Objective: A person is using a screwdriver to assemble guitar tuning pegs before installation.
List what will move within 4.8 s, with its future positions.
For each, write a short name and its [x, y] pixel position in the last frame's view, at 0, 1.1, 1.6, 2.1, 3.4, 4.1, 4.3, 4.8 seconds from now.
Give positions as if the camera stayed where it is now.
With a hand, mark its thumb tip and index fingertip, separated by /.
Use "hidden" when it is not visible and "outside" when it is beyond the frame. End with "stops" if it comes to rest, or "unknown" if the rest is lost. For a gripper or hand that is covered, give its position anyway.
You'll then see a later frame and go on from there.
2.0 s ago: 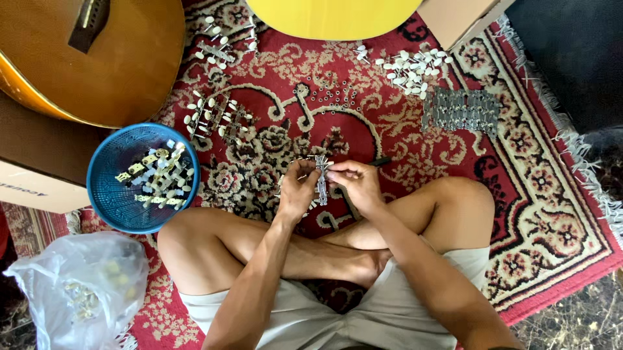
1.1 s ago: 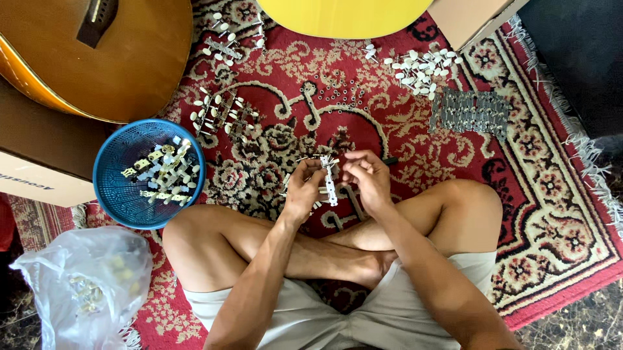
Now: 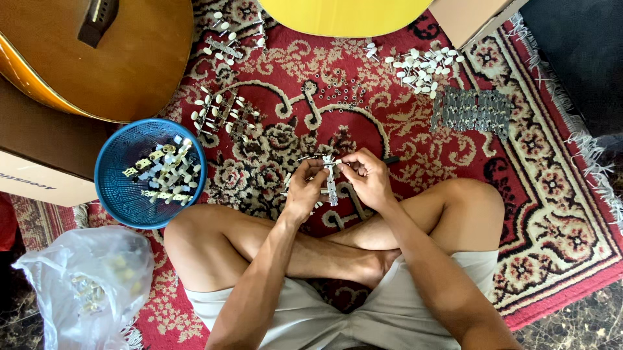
left hand: [327, 169]/[326, 163] [322, 166]/[325, 163] [327, 168]/[329, 165] [330, 171]/[331, 165] [334, 176]/[335, 172] [323, 173]/[323, 170] [327, 173]/[327, 169] [329, 175]/[329, 169]
right hand: [342, 166]/[343, 161] [344, 168]/[346, 159] [334, 170]/[337, 163] [334, 170]/[338, 165] [337, 169]/[337, 170] [365, 156]/[366, 152] [363, 158]/[363, 154] [356, 163]/[358, 161]

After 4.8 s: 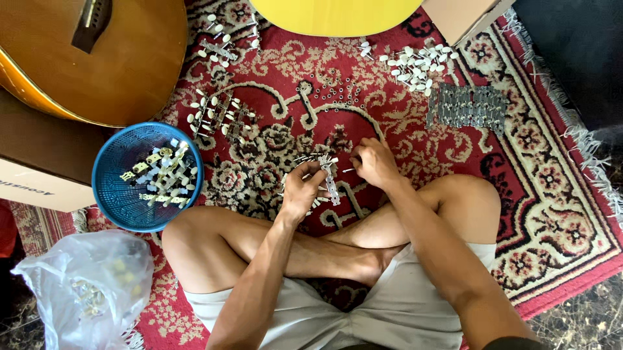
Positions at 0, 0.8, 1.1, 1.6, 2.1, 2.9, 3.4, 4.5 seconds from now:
black-handled screwdriver: [358, 167] [358, 167] [358, 167] [358, 167] [358, 167] [366, 166] [328, 154] [299, 164]
right hand: [352, 161]/[355, 159] [335, 171]/[334, 168] [335, 173]/[335, 170] [337, 173]/[335, 168] [337, 175]/[339, 156] [385, 169]/[385, 161] [369, 146]/[371, 132] [348, 162]/[348, 147]

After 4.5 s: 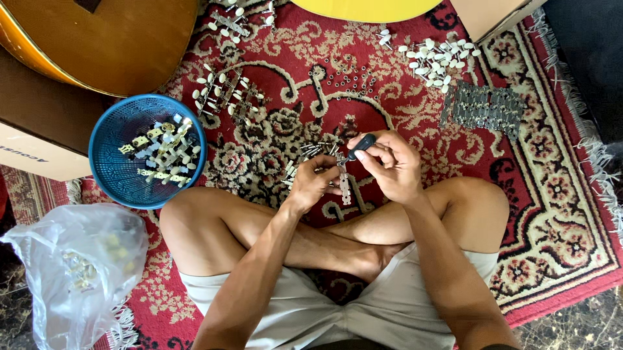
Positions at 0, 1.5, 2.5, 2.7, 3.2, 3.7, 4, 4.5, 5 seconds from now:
metal tuning machine plate with white peg: [344, 180] [324, 155] [325, 158] stops
black-handled screwdriver: [358, 149] [356, 162] [355, 166] stops
left hand: [341, 172]/[342, 164] [320, 159]/[319, 148] [324, 163]/[323, 153] stops
right hand: [359, 154]/[362, 138] [356, 166]/[353, 160] [354, 174]/[359, 162] [354, 170]/[357, 167] [354, 170]/[359, 166] [357, 170]/[362, 170] stops

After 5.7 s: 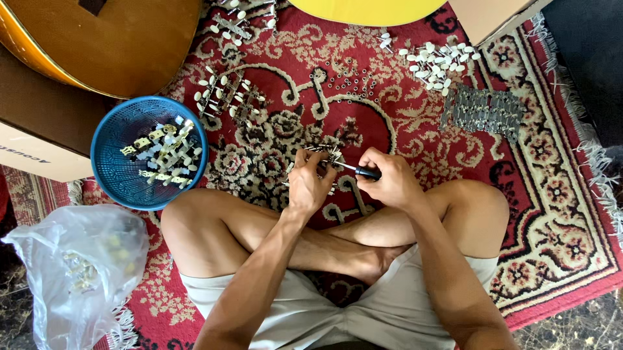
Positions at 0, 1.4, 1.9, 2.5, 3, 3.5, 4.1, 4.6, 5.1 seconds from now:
left hand: [330, 170]/[329, 158] [328, 169]/[327, 159] [327, 166]/[328, 156] [320, 160]/[320, 146] stops
right hand: [360, 177]/[363, 166] [358, 176]/[363, 171] [356, 175]/[362, 170] [353, 173]/[354, 163] [348, 172]/[352, 164] [351, 171]/[355, 164] stops

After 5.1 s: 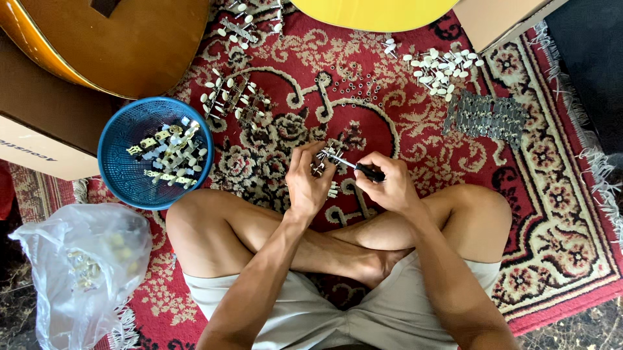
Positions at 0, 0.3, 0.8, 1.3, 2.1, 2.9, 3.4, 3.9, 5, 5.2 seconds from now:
left hand: [323, 161]/[324, 145] [324, 161]/[324, 145] [325, 161]/[325, 145] [325, 161]/[324, 146] [324, 160]/[324, 145] [324, 160]/[329, 146] [331, 160]/[335, 150] [326, 157]/[324, 145] stops
right hand: [358, 172]/[358, 169] [355, 174]/[359, 167] [355, 175]/[361, 166] [357, 176]/[361, 169] [354, 176]/[361, 163] [353, 172]/[342, 162] stops

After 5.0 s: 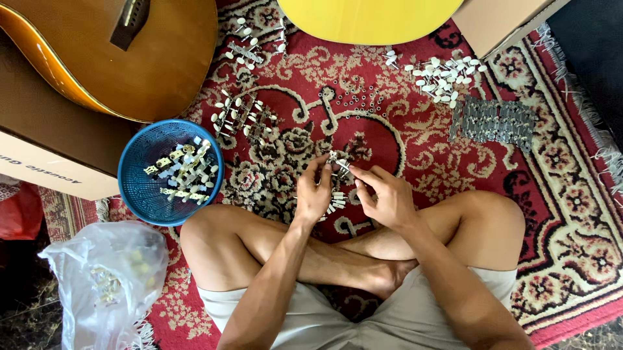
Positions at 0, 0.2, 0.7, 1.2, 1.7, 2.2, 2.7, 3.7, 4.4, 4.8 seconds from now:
metal tuning machine plate with white peg: [335, 166] [336, 167] [335, 167] [335, 166] [337, 168] [338, 167] [316, 164] [298, 159] [303, 163] [319, 163]
black-handled screwdriver: [366, 184] [367, 184] [366, 186] [363, 183] [360, 185] [363, 186] [391, 167] [392, 163] [395, 165] [397, 172]
left hand: [327, 168]/[331, 157] [327, 170]/[331, 160] [329, 170]/[334, 159] [329, 170]/[333, 157] [331, 171]/[335, 163] [330, 169]/[335, 160] [315, 161]/[318, 151] [294, 152]/[300, 154] [301, 157]/[302, 155] [321, 168]/[316, 145]
right hand: [359, 183]/[349, 173] [359, 184]/[347, 173] [360, 185]/[347, 174] [362, 187]/[347, 178] [354, 186]/[340, 177] [351, 184]/[343, 176] [385, 173]/[389, 165] [387, 168]/[391, 162] [389, 156]/[396, 153] [431, 104]/[435, 101]

